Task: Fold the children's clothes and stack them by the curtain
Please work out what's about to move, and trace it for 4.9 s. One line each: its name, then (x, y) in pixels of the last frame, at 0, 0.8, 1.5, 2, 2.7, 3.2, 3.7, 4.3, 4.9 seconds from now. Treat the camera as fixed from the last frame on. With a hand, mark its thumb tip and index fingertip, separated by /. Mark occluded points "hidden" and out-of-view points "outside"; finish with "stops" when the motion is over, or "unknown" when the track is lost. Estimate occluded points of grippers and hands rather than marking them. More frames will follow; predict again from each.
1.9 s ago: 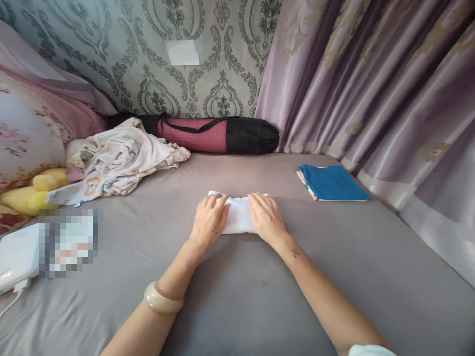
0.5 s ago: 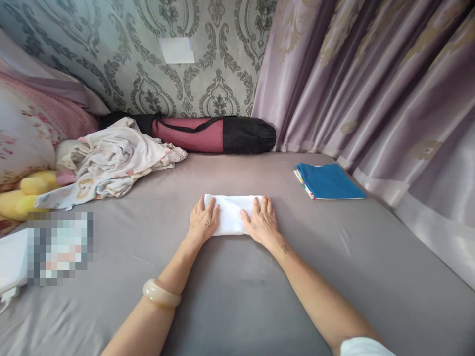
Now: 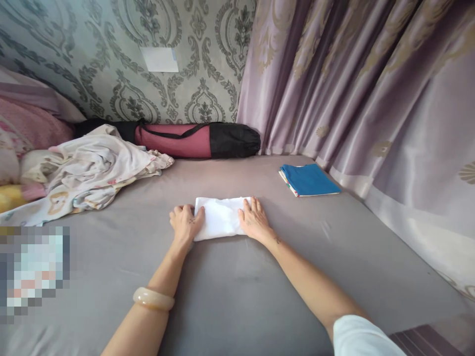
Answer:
folded white garment: (222, 218) (227, 219) (225, 221) (241, 218) (305, 193) (312, 179) stops
left hand: (201, 208)/(192, 208) (204, 209)/(197, 214) (208, 210)/(198, 215) (222, 205)/(219, 208) (282, 188)/(280, 185) (292, 177)/(290, 174) (289, 188)/(283, 182) (268, 204)/(265, 195) (268, 203)/(265, 195)
right hand: (241, 211)/(246, 200) (259, 213)/(259, 211) (252, 218)/(260, 225) unknown

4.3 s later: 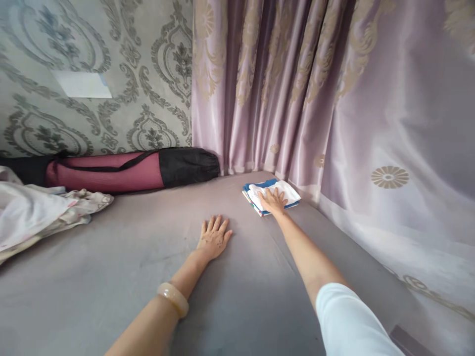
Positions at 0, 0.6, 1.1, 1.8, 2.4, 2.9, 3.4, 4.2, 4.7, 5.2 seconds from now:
pink patterned child's top: (33, 208) (33, 208) (33, 208) (33, 208) (33, 208) (33, 208) outside hidden hidden outside
left hand: (230, 232)/(227, 221) (229, 232)/(227, 221) (228, 232)/(226, 222) (219, 232)/(218, 232) (153, 238)/(161, 235) (46, 252)/(57, 242) (53, 241)/(55, 224) (40, 223)/(61, 232) (78, 233)/(69, 251) (68, 262)/(76, 259)
right hand: (260, 192)/(267, 189) (251, 197)/(266, 189) (252, 196)/(265, 191) (235, 218)/(238, 207) (205, 239)/(206, 228) (204, 239)/(204, 230) (204, 238)/(205, 229) (203, 239)/(204, 229) (159, 262)/(165, 231) (112, 245)/(121, 241)

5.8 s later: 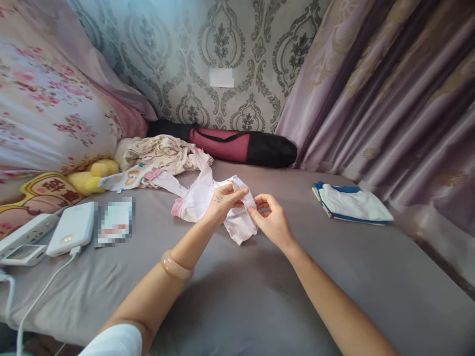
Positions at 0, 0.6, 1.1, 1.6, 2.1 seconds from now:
pink patterned child's top: (215, 201) (218, 204) (226, 207) (236, 219) (270, 182)
left hand: (250, 189)/(245, 194) (241, 189)/(236, 194) (237, 199)/(235, 198) (216, 211)/(213, 211) (268, 166)/(261, 162)
right hand: (250, 209)/(254, 202) (252, 201)/(256, 202) (248, 196)/(251, 201) (246, 210)/(251, 205) (288, 151)/(281, 151)

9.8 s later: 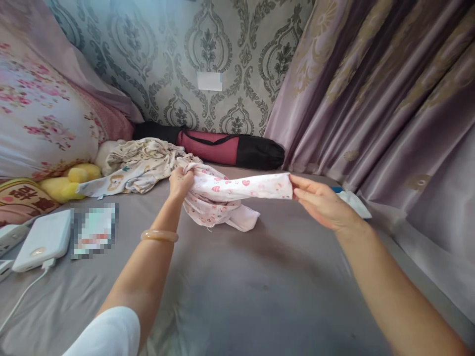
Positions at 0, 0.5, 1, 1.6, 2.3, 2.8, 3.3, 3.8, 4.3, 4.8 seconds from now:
pink patterned child's top: (217, 201) (216, 202) (221, 205) (222, 206) (219, 204) (241, 203) (240, 206) (246, 203) (244, 190) (245, 200)
left hand: (192, 172)/(192, 174) (188, 183)/(184, 185) (279, 204)/(275, 199) (257, 204)/(261, 203) (243, 200)/(239, 198) (212, 208)/(211, 188) (216, 199)/(215, 187) (216, 197)/(215, 182) (235, 183)/(230, 177) (213, 182)/(212, 188)
right hand: (291, 190)/(282, 178) (300, 187)/(307, 184) (289, 186)/(286, 189) (265, 199)/(263, 192) (264, 183)/(271, 187) unknown

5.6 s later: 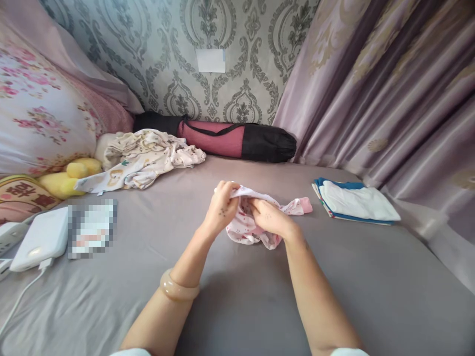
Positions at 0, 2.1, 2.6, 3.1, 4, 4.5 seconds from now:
left hand: (234, 198)/(241, 193) (245, 209)/(253, 191) (252, 206)/(245, 210) (242, 205)/(246, 199) (235, 206)/(237, 202) (239, 205)/(245, 203)

